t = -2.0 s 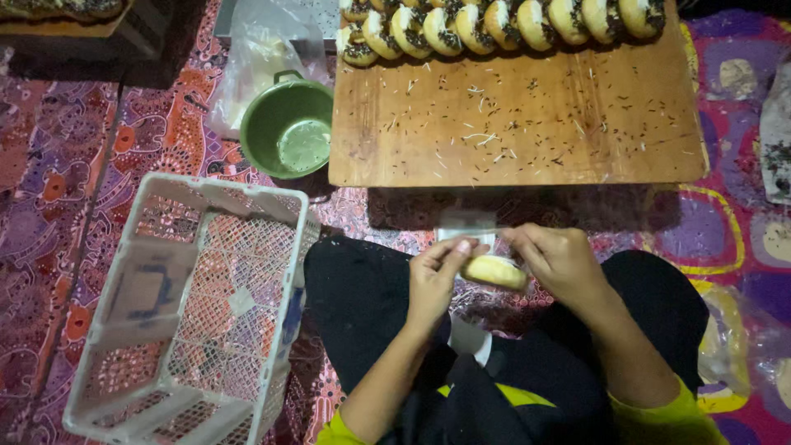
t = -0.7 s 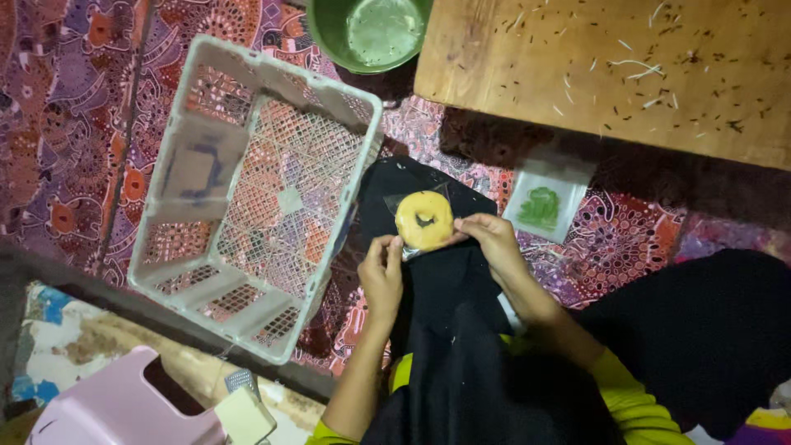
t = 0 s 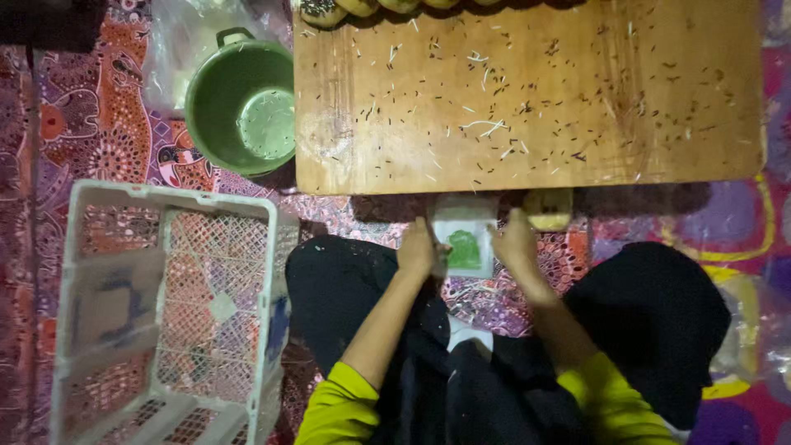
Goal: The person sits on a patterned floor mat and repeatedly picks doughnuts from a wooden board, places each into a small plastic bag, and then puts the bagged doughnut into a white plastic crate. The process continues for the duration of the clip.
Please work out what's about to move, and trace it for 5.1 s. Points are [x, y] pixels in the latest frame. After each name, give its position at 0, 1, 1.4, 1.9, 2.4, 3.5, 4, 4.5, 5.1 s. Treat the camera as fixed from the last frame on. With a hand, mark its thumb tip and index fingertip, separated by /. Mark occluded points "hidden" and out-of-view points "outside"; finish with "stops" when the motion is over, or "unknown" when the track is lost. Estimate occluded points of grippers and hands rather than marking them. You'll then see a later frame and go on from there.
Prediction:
chocolate and cheese doughnut: outside outside outside [680, 28] [555, 210] [539, 402] [541, 408] [525, 412] [534, 426]
small clear bag with green logo: [463, 245] [414, 238] [352, 242] [434, 177] [535, 198] [566, 428] [565, 429] [531, 428] [546, 436]
left hand: [448, 249]/[425, 221] [374, 212]/[389, 195] [337, 205]/[347, 193] [399, 163]/[424, 149] [463, 190]/[498, 164] [532, 390]/[543, 372] [521, 400]/[529, 380] [514, 390]/[517, 378] [507, 417]/[524, 407]
right hand: [494, 224]/[513, 218] [509, 227]/[492, 188] outside [645, 55]/outside [544, 256]/[699, 188] [619, 276]/[638, 265] [584, 342]/[589, 321] [539, 377]/[525, 347] [568, 362]/[543, 302]

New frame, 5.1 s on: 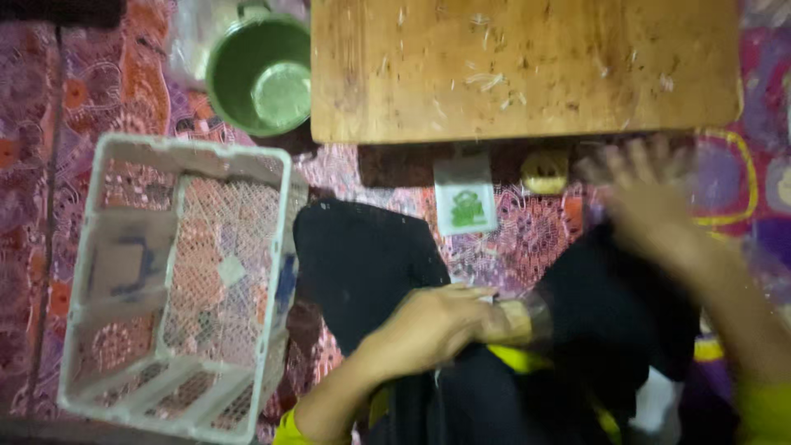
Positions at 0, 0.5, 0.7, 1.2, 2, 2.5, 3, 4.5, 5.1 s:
chocolate and cheese doughnut: [509, 321] [400, 249] [345, 246] [520, 165] [534, 155] stops
chocolate and cheese doughnut: outside outside outside outside outside outside outside [513, 310] [450, 299]
small clear bag with green logo: [519, 319] [400, 246] [344, 242] [520, 165] [534, 155] stops
small clear bag with green logo: hidden hidden hidden hidden [445, 165] [321, 183] [408, 137] [517, 311] [448, 290]
left hand: [485, 316]/[501, 307] [357, 241]/[365, 240] [317, 264]/[318, 265] [424, 218]/[403, 189] [392, 175]/[416, 165] [278, 163]/[303, 151] [365, 113]/[395, 104] [494, 287]/[501, 276] [411, 260]/[424, 258]
right hand: [545, 282]/[522, 221] [420, 211]/[409, 213] [380, 230]/[381, 229] [531, 157]/[542, 152] [470, 233]/[456, 187] outside outside [541, 251]/[545, 227] [467, 249]/[454, 252]

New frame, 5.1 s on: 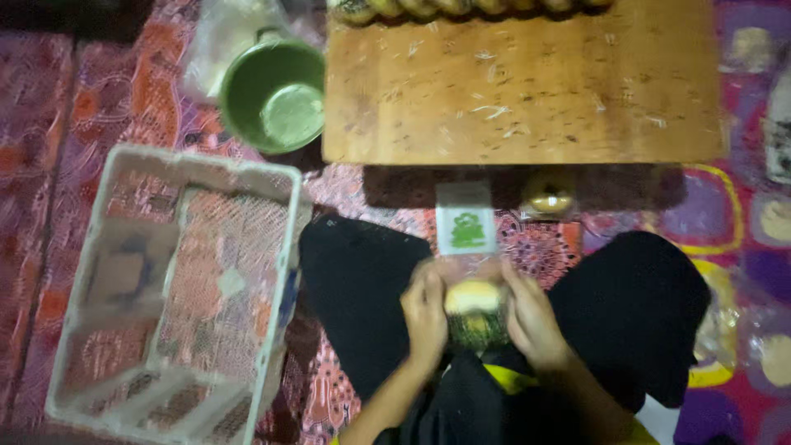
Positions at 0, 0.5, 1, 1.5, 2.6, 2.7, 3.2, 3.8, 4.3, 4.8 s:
bagged sprinkle doughnut: [546, 201] [546, 201] [573, 218] [309, 243] [287, 195] stops
chocolate and cheese doughnut: [546, 194] [546, 194] [574, 211] [323, 249] [270, 194] stops
chocolate and cheese doughnut: [476, 313] [406, 269] [580, 201] [331, 257] hidden hidden hidden hidden hidden hidden
chocolate and cheese doughnut: outside outside outside outside outside outside outside outside [516, 204] [488, 216]
small clear bag with green logo: [546, 194] [546, 194] [574, 211] [323, 249] [270, 194] stops
small clear bag with green logo: [476, 303] [407, 270] [574, 205] [336, 257] hidden hidden hidden hidden hidden hidden
small clear bag with green logo: hidden hidden hidden hidden [480, 225] [479, 225] [372, 179] [369, 183] [449, 178] [491, 219]
left hand: [444, 269]/[456, 269] [395, 291]/[394, 284] [560, 199]/[551, 214] [334, 276]/[267, 232] [465, 234]/[452, 203] [461, 232]/[449, 202] [337, 173]/[358, 163] [348, 177]/[363, 166] [406, 165]/[427, 150] [484, 209]/[488, 202]
right hand: [497, 266]/[482, 268] [439, 269]/[441, 255] [588, 199]/[579, 206] [647, 210]/[647, 213] [458, 209]/[464, 204] [454, 209]/[467, 206] [550, 46]/[566, 37] [612, 70]/outside [519, 227]/[594, 137] [537, 250]/[589, 198]

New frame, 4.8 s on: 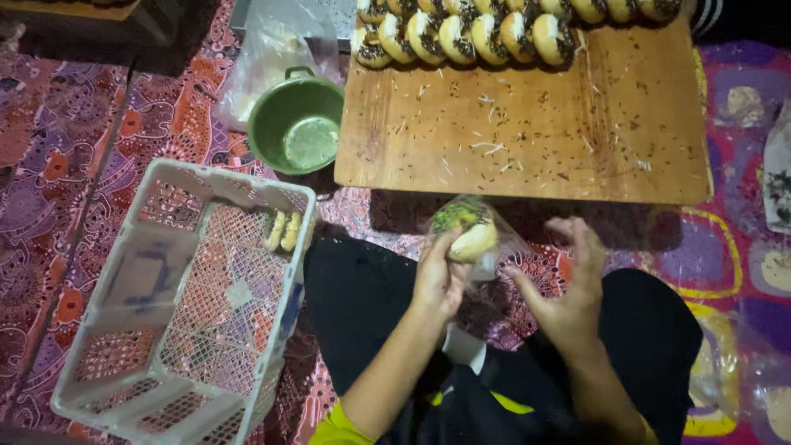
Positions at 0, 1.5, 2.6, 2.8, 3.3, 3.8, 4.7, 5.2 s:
chocolate and cheese doughnut: [467, 232] [384, 284] [547, 236] stops
chocolate and cheese doughnut: [552, 40] [552, 40] [552, 40] [552, 40] [552, 40] [518, 249] [501, 230] [517, 327]
small clear bag with green logo: [470, 235] [385, 283] [547, 236] stops
small clear bag with green logo: hidden hidden [448, 238] [364, 236] [391, 229] [445, 204] [495, 248] [505, 343]
left hand: [462, 225]/[467, 220] [363, 303]/[360, 298] [400, 233]/[407, 231] [328, 201]/[350, 202] [363, 216]/[377, 214] [412, 181]/[429, 176] [488, 237]/[493, 233] [489, 308]/[507, 306]
right hand: [505, 260]/[546, 211] [406, 286]/[411, 284] [449, 279]/[440, 242] [541, 70]/[574, 54] [565, 108]/[646, 53] [508, 242]/[606, 167] [523, 287]/[572, 242] [536, 314]/[525, 288]

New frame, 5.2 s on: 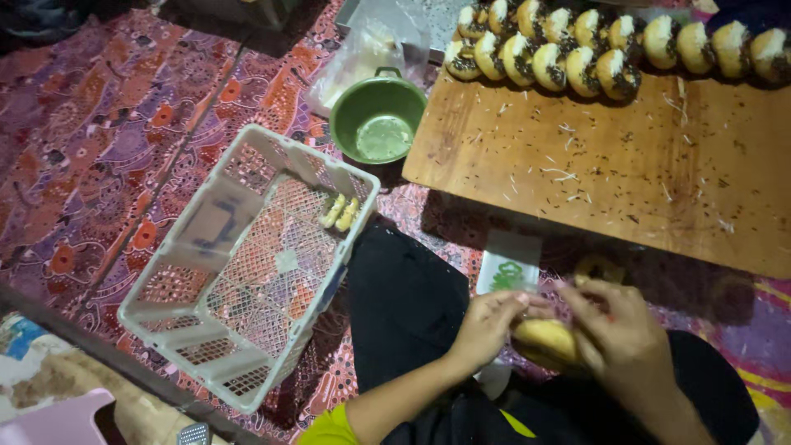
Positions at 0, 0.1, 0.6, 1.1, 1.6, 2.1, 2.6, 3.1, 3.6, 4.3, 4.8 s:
chocolate and cheese doughnut: [546, 342] [559, 381] [531, 364] [410, 290] [591, 270] [603, 265] stops
chocolate and cheese doughnut: [617, 74] [617, 74] [617, 74] [617, 74] [617, 74] [617, 74] [605, 56] [614, 104] [535, 219] [551, 300] [533, 399]
small clear bag with green logo: [544, 336] [557, 377] [529, 362] [411, 288] [591, 271] [603, 265] stops
small clear bag with green logo: hidden hidden hidden hidden hidden [497, 258] [412, 223] [430, 219] [518, 202] [560, 289] [552, 396]
left hand: [529, 308]/[547, 312] [543, 343]/[548, 345] [524, 339]/[550, 321] [388, 300]/[385, 299] [491, 273]/[486, 241] [476, 259]/[461, 229] [391, 199]/[412, 198] [401, 194]/[424, 194] [485, 196]/[505, 189] [545, 297]/[543, 260] [536, 371]/[544, 370]
right hand: [574, 327]/[568, 299] [573, 350]/[568, 328] [525, 382]/[515, 352] [441, 295]/[441, 294] [593, 264]/[605, 266] [484, 246]/[487, 248] [591, 55]/[667, 52] [593, 140]/[683, 100] [534, 247]/[633, 182] [577, 269]/[574, 262] [578, 379]/[574, 339]

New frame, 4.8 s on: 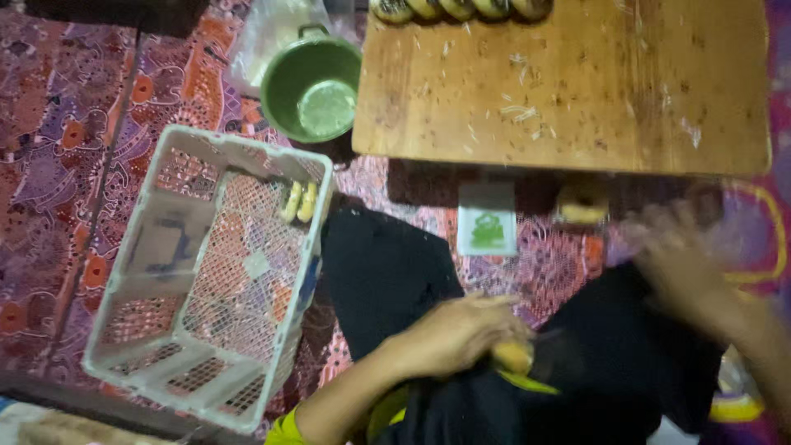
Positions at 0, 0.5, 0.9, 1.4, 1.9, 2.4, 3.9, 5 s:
chocolate and cheese doughnut: [582, 210] [582, 210] [582, 210] [547, 220] [196, 214] [256, 177] [247, 204] [247, 204]
chocolate and cheese doughnut: [582, 203] [582, 203] [582, 203] [548, 214] [211, 219] [239, 175] [229, 202] [229, 202]
chocolate and cheese doughnut: [512, 354] [420, 277] [409, 255] [548, 216] [239, 229] [228, 180] [210, 199] [210, 199]
chocolate and cheese doughnut: [530, 6] hidden hidden hidden hidden hidden outside [544, 222]
small clear bag with green logo: [582, 210] [582, 210] [582, 210] [547, 220] [196, 214] [256, 177] [247, 204] [247, 204]
small clear bag with green logo: [582, 203] [582, 203] [582, 203] [548, 214] [211, 219] [239, 175] [229, 202] [229, 202]
small clear bag with green logo: [525, 354] [428, 276] [410, 261] [547, 220] [248, 232] [233, 187] [210, 199] [210, 199]
small clear bag with green logo: hidden hidden hidden hidden hidden hidden [326, 201] [489, 193]
left hand: [509, 325]/[517, 320] [378, 267]/[386, 262] [398, 270]/[396, 261] [530, 204]/[519, 205] [233, 235]/[172, 205] [295, 176]/[271, 166] [295, 175]/[321, 169] [482, 189]/[478, 170]
right hand: [553, 315]/[541, 277] [438, 237]/[421, 237] [440, 251]/[439, 239] [559, 209]/[563, 204] [459, 246]/[449, 222] [573, 243]/[575, 227] [513, 18]/outside [538, 244]/[642, 156]

